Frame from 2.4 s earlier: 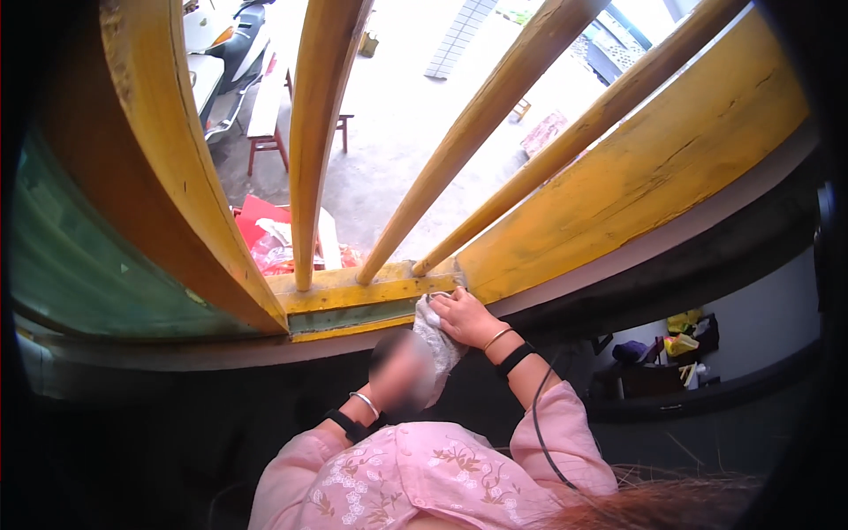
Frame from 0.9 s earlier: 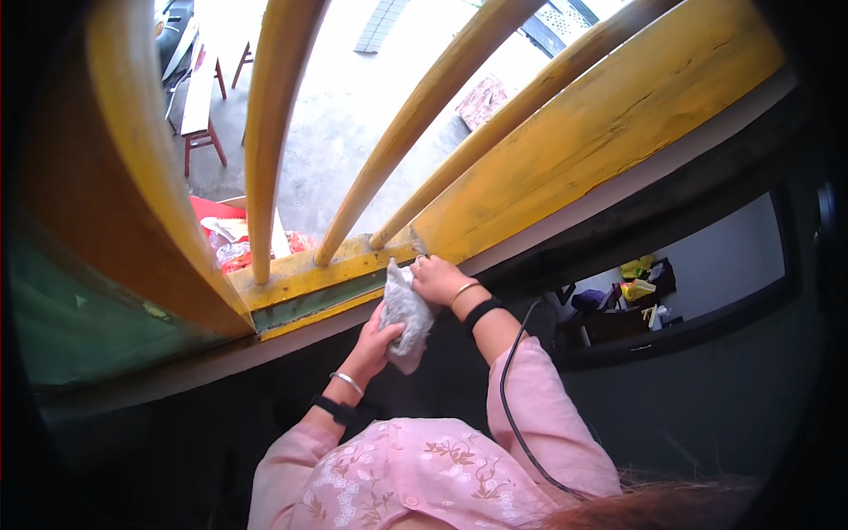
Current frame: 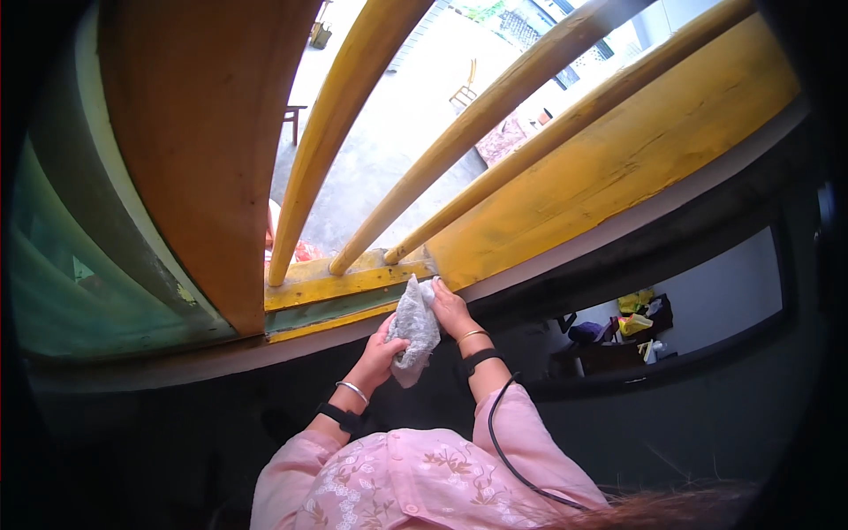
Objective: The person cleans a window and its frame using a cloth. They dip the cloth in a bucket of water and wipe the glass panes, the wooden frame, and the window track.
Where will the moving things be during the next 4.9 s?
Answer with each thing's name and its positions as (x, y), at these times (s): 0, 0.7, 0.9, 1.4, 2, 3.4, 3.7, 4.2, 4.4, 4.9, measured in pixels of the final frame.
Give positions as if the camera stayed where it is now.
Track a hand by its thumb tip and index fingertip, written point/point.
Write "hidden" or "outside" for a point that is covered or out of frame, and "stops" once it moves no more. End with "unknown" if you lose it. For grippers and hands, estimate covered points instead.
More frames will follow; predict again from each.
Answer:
grey cleaning cloth: (415, 329) (411, 331) (416, 333) (339, 372) (319, 373) (303, 418) stops
left hand: (406, 343)/(408, 313) (407, 351)/(400, 317) (415, 350)/(406, 320) (330, 394)/(322, 361) (319, 411)/(307, 380) (294, 423)/(277, 403) (295, 424)/(278, 403) stops
right hand: (428, 294)/(430, 277) (424, 294)/(418, 289) (427, 300)/(429, 294) (338, 336)/(321, 324) (324, 339)/(304, 328) (291, 319)/(284, 321) (287, 319)/(278, 319) (287, 319)/(276, 318) (287, 318)/(275, 317) (295, 240)/(288, 230)

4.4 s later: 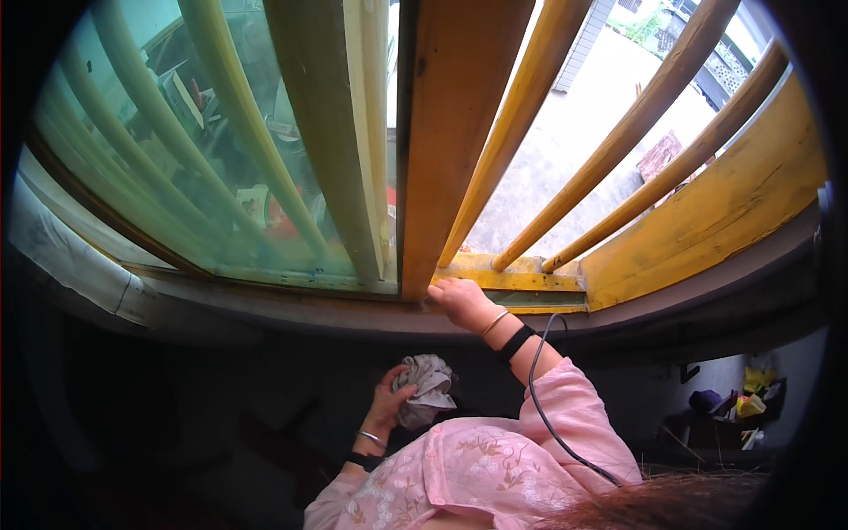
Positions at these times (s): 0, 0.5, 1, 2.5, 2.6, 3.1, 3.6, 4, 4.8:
grey cleaning cloth: (425, 388) (424, 386) (446, 368) (426, 337) (431, 334) (513, 328) (439, 343) (489, 335) (450, 341)
left hand: (415, 388)/(409, 367) (414, 386)/(410, 364) (424, 379)/(425, 336) (424, 361)/(429, 350) (427, 350)/(431, 338) (523, 354)/(525, 346) (450, 368)/(443, 346) (499, 362)/(497, 338) (459, 374)/(458, 350)
right hand: (444, 300)/(434, 296) (469, 235)/(464, 225) (478, 376)/(468, 362) (441, 335)/(428, 306) (442, 328)/(427, 309) (525, 309)/(509, 303) (449, 328)/(429, 306) (500, 319)/(485, 305) (462, 323)/(446, 308)

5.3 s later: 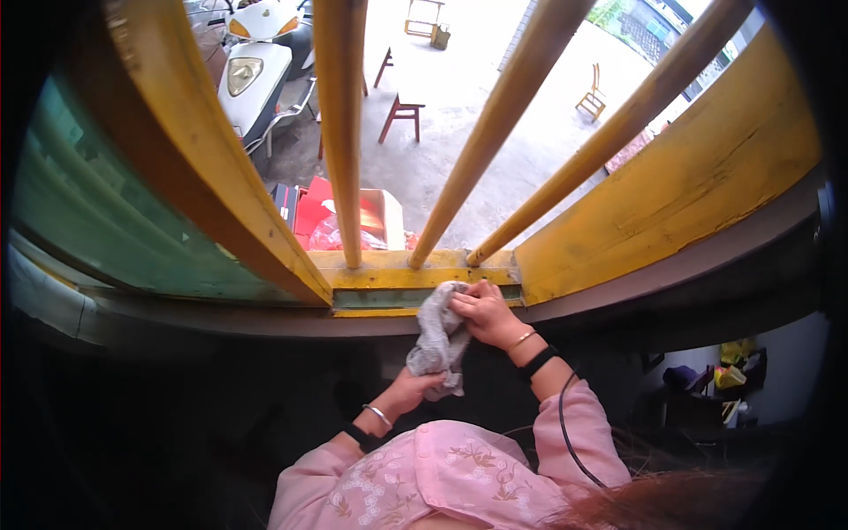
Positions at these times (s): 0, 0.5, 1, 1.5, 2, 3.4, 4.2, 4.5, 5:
grey cleaning cloth: (440, 338) (449, 328) (399, 293) (330, 347) (401, 304) (282, 487) (363, 491) stops
left hand: (442, 378)/(446, 357) (423, 357)/(427, 334) (420, 319)/(398, 270) (348, 364)/(348, 339) (404, 310)/(393, 272) (295, 524)/(272, 513) (380, 503)/(378, 506) (394, 468)/(378, 459) (361, 480)/(356, 478)
right hand: (467, 317)/(449, 307) (494, 315)/(489, 296) (430, 312)/(428, 300) (384, 387)/(377, 374) (480, 298)/(471, 275) (307, 474)/(277, 483) (310, 425)/(309, 431) (299, 352)/(296, 357) (298, 391)/(295, 397)

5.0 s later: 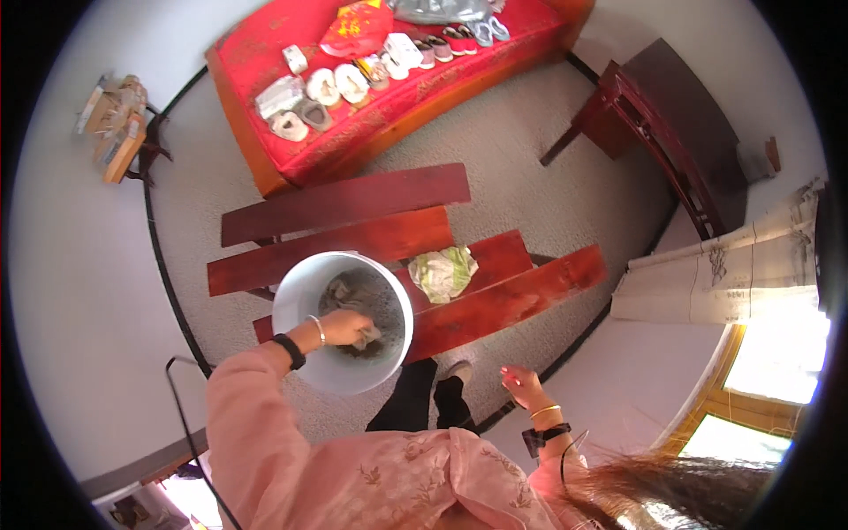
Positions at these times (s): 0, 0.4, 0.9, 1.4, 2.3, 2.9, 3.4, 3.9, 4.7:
grey cleaning cloth: (355, 318) (302, 338) (327, 320) (374, 315) (329, 312) (352, 298) (322, 321) (331, 323) (343, 299)
left hand: (362, 339)/(369, 333) (260, 334)/(270, 316) (277, 333)/(280, 317) (367, 306)/(375, 292) (303, 353)/(263, 284) (323, 318)/(317, 296) (308, 343)/(302, 314) (325, 348)/(311, 317) (288, 337)/(320, 307)
right hand: (503, 380)/(502, 369) (378, 344)/(355, 308) (368, 320)/(349, 301) (402, 321)/(377, 303) (320, 346)/(297, 290) (371, 311)/(370, 269) (352, 347)/(328, 300) (358, 321)/(355, 288) (353, 277)/(339, 274)

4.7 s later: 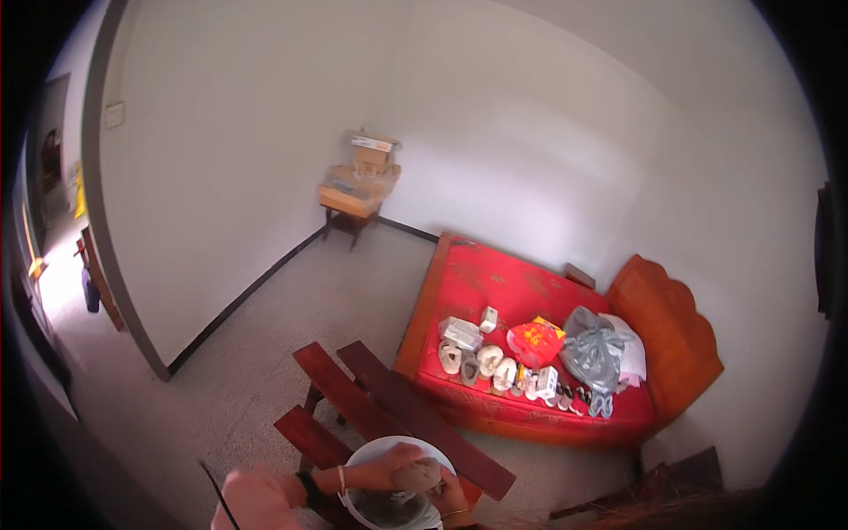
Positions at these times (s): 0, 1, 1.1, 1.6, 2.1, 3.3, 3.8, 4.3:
grey cleaning cloth: (417, 477) (390, 494) (390, 500) outside hidden hidden hidden hidden
left hand: (407, 465)/(428, 470) (383, 507)/(397, 508) (379, 500)/(393, 500) outside unknown
right hand: (438, 474)/(426, 465) (382, 479)/(372, 471) (390, 467)/(379, 461) outside unknown

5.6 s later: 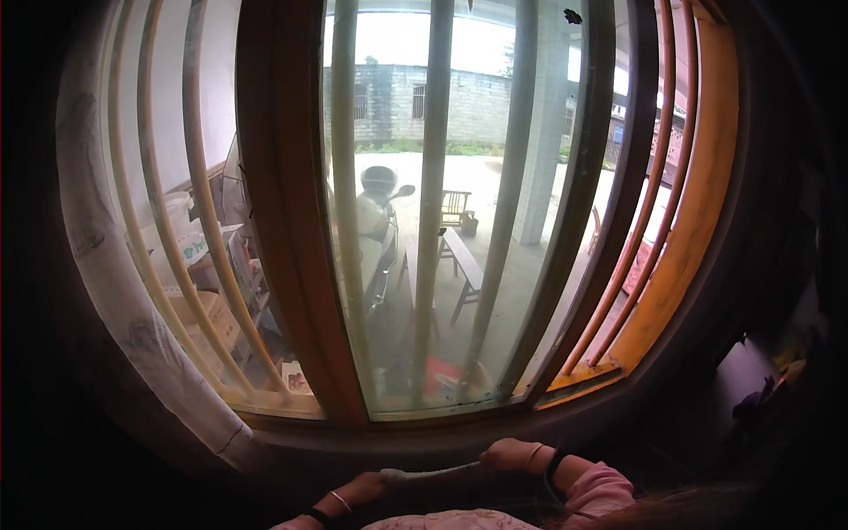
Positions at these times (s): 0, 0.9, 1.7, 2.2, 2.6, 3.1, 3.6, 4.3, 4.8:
grey cleaning cloth: (432, 480) (369, 300) (339, 88) (328, 283) (344, 396) (382, 428) (498, 362) (559, 103) (569, 99)
left hand: (392, 486)/(399, 479) (368, 296)/(346, 243) (321, 25)/outside (324, 300)/(313, 264) (367, 412)/(349, 392) (402, 445)/(381, 434) (506, 386)/(502, 371) (528, 56)/(523, 37) (506, 30)/(503, 17)
right hand: (485, 467)/(485, 466) (401, 255)/(387, 235) (342, 7)/outside (344, 294)/(310, 269) (370, 417)/(348, 413) (404, 449)/(388, 447) (517, 365)/(510, 348) (623, 52)/(632, 46) (614, 68)/(595, 57)

